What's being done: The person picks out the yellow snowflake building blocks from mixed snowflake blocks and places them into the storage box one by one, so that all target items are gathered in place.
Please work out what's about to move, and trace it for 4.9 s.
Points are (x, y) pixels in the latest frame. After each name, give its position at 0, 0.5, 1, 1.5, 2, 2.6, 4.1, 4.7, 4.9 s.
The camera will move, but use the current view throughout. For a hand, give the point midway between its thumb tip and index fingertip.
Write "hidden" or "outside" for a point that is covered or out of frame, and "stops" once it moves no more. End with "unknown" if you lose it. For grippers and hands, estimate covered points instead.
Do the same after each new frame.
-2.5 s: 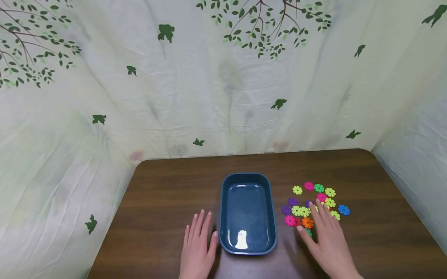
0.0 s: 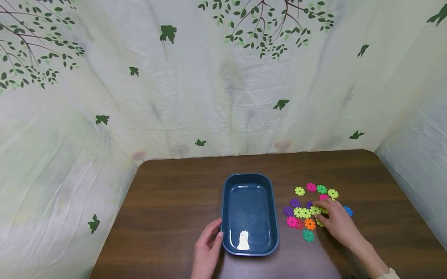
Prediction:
yellow snowflake block: (316, 211) (316, 211) (315, 212) (311, 210) (303, 208) (292, 203) (267, 203) (257, 205) (253, 206)
right hand: (306, 210) (306, 211) (308, 210) (306, 208) (297, 206) (287, 202) (260, 202) (250, 204) (246, 205)

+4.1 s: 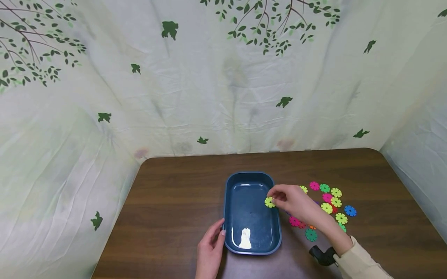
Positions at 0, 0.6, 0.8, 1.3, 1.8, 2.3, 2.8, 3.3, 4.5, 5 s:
yellow snowflake block: (270, 202) (260, 204) (256, 205) (246, 207) (240, 208) (237, 209) (235, 214) (235, 221) (236, 225) (236, 225)
right hand: (263, 201) (253, 203) (249, 204) (239, 204) (232, 205) (228, 205) (226, 210) (228, 217) (228, 215) (227, 208)

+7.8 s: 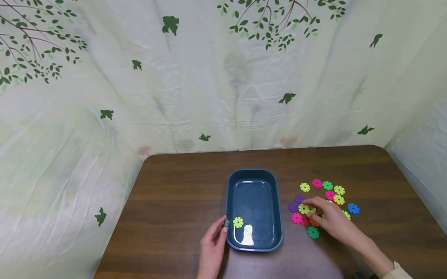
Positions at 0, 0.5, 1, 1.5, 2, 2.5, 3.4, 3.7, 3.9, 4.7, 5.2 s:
yellow snowflake block: (303, 208) (303, 208) (304, 208) (304, 211) (300, 206) (292, 200) (272, 198) (265, 200) (261, 201) (249, 204) (240, 205)
right hand: (297, 210) (295, 209) (296, 209) (297, 210) (293, 205) (285, 199) (264, 197) (257, 197) (254, 198) (241, 200) (233, 201)

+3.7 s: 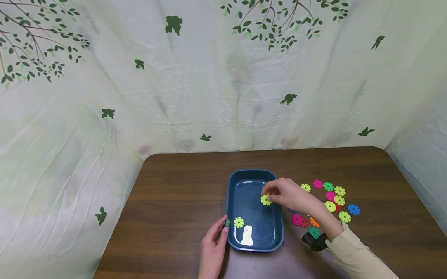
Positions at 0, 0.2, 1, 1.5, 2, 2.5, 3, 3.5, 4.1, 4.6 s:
yellow snowflake block: (266, 200) (263, 201) (250, 204) (241, 205) (240, 210) (240, 212) stops
right hand: (258, 198) (255, 198) (242, 200) (234, 201) (232, 205) (232, 209) (232, 208) (230, 202) (232, 202) (239, 200)

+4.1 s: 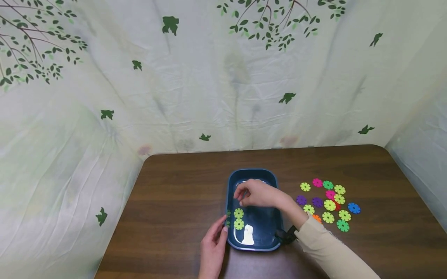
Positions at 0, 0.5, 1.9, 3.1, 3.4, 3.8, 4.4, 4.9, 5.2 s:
right hand: (231, 202) (238, 199) (281, 211) (301, 209) stops

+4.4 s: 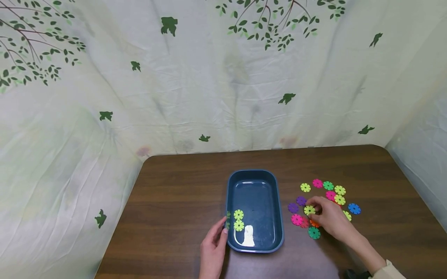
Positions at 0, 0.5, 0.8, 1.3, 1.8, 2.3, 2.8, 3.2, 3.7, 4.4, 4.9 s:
yellow snowflake block: (309, 210) (309, 211) (306, 209) (298, 201) (286, 194) (277, 194) (265, 196) (257, 194) (253, 199) (246, 200) (242, 202)
right hand: (301, 212) (302, 211) (300, 209) (292, 201) (281, 194) (270, 193) (257, 194) (249, 193) (246, 196) (239, 196) (236, 198)

